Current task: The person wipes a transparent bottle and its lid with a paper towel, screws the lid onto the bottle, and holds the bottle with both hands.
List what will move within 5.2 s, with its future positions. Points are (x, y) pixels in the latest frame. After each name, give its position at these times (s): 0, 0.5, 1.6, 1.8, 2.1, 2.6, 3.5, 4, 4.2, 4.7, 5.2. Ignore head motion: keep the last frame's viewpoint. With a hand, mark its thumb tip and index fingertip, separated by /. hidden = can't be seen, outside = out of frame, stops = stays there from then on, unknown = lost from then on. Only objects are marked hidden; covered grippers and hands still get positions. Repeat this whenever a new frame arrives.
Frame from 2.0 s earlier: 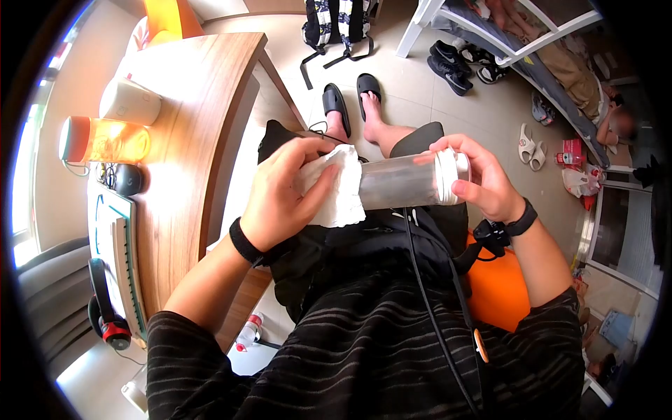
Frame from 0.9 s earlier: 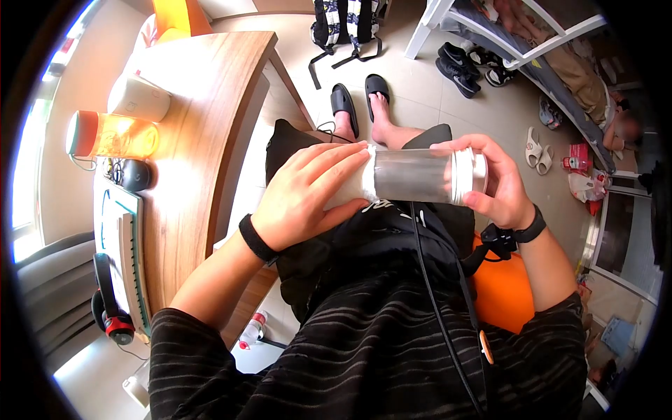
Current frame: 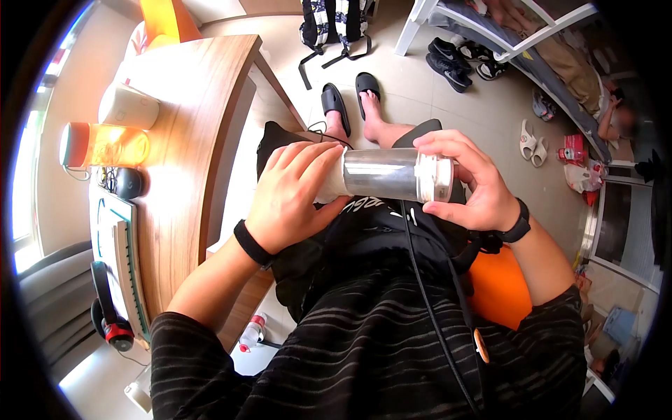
transparent bottle with white lid: (384, 174) (395, 181) (385, 236) (385, 240) (384, 239) (387, 230) (429, 177) (439, 105) (435, 121) (401, 136) (427, 150)
white paper towel: (333, 181) (344, 185) hidden hidden hidden hidden (406, 239) (369, 106) (342, 92) (353, 95) (368, 112)
left hand: (340, 195)/(344, 147) (351, 210)/(358, 162) (362, 249)/(368, 209) (363, 249)/(372, 217) (363, 247)/(371, 211) (363, 241)/(373, 205) (416, 238)/(428, 183) (369, 72)/(369, 74) (339, 65)/(341, 68) (344, 116)/(362, 81) (377, 165)/(378, 75)
right hand: (428, 208)/(422, 151) (424, 214)/(424, 157) (394, 270)/(387, 231) (393, 269)/(386, 232) (393, 273)/(385, 232) (395, 258)/(386, 217) (412, 234)/(411, 155) (448, 167)/(455, 116) (450, 174)/(452, 116) (416, 185)/(405, 142) (430, 198)/(447, 129)

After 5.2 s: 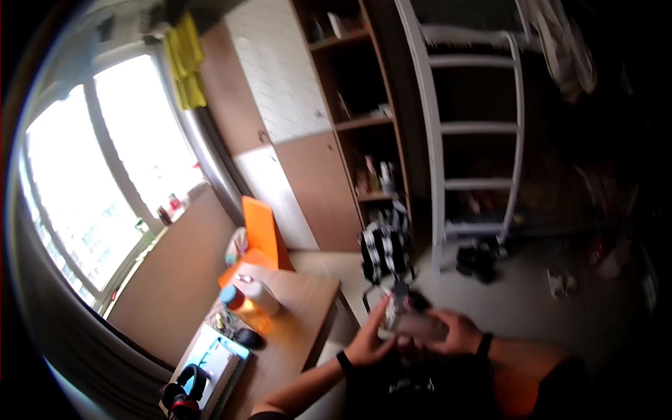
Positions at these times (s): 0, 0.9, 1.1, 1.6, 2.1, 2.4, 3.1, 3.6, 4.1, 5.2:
white paper towel: (387, 313) (394, 308) (396, 310) (396, 311) (392, 307) (395, 310) (402, 315) hidden hidden hidden
left hand: (395, 335)/(388, 298) (394, 332)/(395, 302) (399, 337)/(398, 308) (405, 344)/(407, 314) (405, 342)/(398, 309) stops
right hand: (424, 345)/(427, 313) (431, 344)/(430, 321) (431, 351)/(430, 329) (428, 361)/(429, 335) (424, 363)/(427, 331) stops

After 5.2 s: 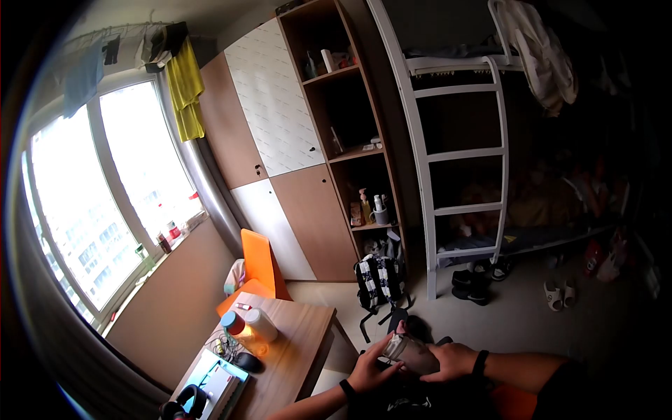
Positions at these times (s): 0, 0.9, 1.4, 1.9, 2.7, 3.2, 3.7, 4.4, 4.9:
white paper towel: hidden hidden hidden (396, 336) (395, 338) (396, 332) (384, 339) (388, 351) (394, 352)
left hand: (402, 364)/(393, 333) (401, 365)/(393, 333) (401, 365)/(394, 333) (401, 366)/(394, 334) (399, 366)/(395, 334) (399, 367)/(395, 337) (399, 365)/(392, 332) (398, 373)/(394, 349) (399, 373)/(396, 349)
right hand: (422, 379)/(425, 348) (420, 381)/(424, 349) (422, 381)/(429, 353) (421, 382)/(429, 353) (423, 382)/(427, 354) (420, 384)/(425, 353) (419, 382)/(423, 352) (424, 386)/(433, 368) (427, 385)/(435, 368)

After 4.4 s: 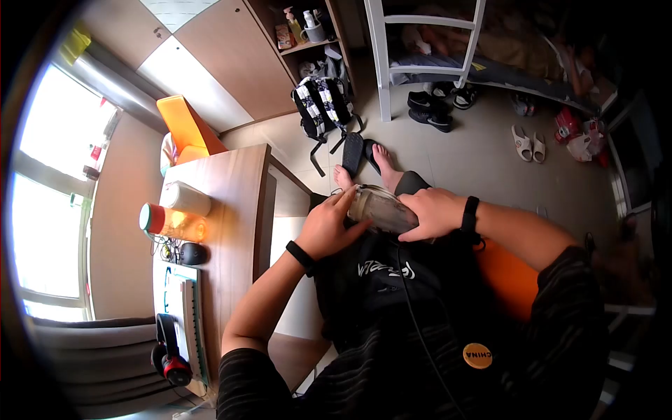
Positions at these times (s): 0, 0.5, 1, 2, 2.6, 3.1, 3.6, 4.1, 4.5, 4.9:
transparent bottle with white lid: (382, 209) (385, 210) (384, 211) (386, 201) (378, 191) (383, 191) (376, 200) (388, 191) (391, 195) (392, 203)
white paper towel: (348, 192) (355, 192) (351, 192) (353, 179) (339, 181) (350, 186) (340, 180) (337, 228) (353, 206) (357, 213)
left hand: (367, 222)/(355, 188) (369, 223)/(358, 189) (367, 222)/(357, 188) (363, 213)/(365, 179) (351, 203)/(343, 172) (353, 208)/(357, 184) (355, 218)/(340, 172) (320, 197)/(328, 194) (339, 187)/(333, 178) (340, 197)/(339, 190)
right hand: (404, 239)/(411, 211) (408, 238)/(414, 211) (405, 237)/(414, 211) (403, 227)/(401, 195) (401, 218)/(399, 183) (407, 210)/(393, 176) (409, 222)/(397, 195) (413, 213)/(408, 187) (404, 225)/(392, 191) (404, 222)/(392, 190)

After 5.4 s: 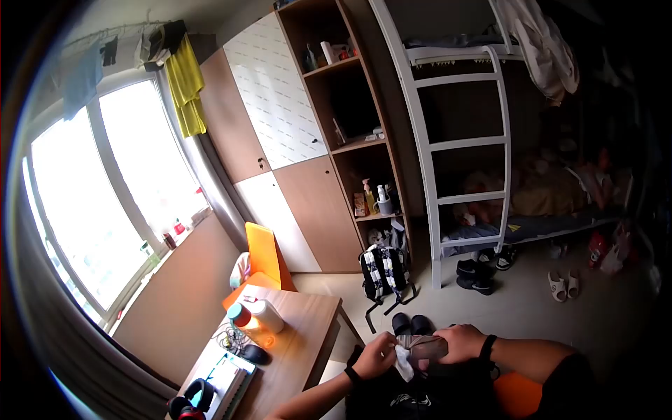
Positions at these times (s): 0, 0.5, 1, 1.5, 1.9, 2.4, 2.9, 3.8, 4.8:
white paper towel: (403, 359) (404, 352) (412, 332) (404, 333) (404, 328) (402, 328) (395, 332) (402, 335) (398, 343)
left hand: (394, 350)/(395, 342) (393, 346)/(396, 339) (400, 351)/(407, 342) (400, 353)/(405, 345) (399, 350)/(404, 341) (397, 347)/(399, 337) (394, 345)/(397, 337) (397, 348)/(400, 342) (397, 359)/(401, 355)

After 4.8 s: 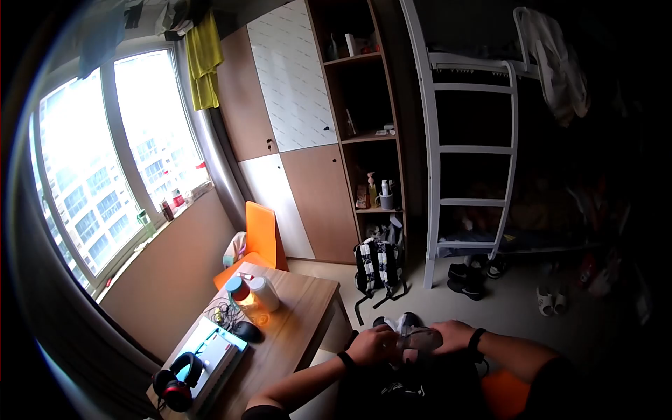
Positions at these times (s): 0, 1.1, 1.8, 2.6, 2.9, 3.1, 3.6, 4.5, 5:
transparent bottle with white lid: (419, 339) (419, 326) (421, 321) (422, 329) (423, 327) (419, 332) stops
left hand: (391, 346)/(396, 342) (398, 342)/(400, 338) (397, 348)/(401, 344) (396, 346)/(399, 340) (390, 333)/(391, 327) (390, 329)/(391, 322) (402, 340)/(404, 313) (397, 340)/(401, 312) (397, 338)/(400, 312)

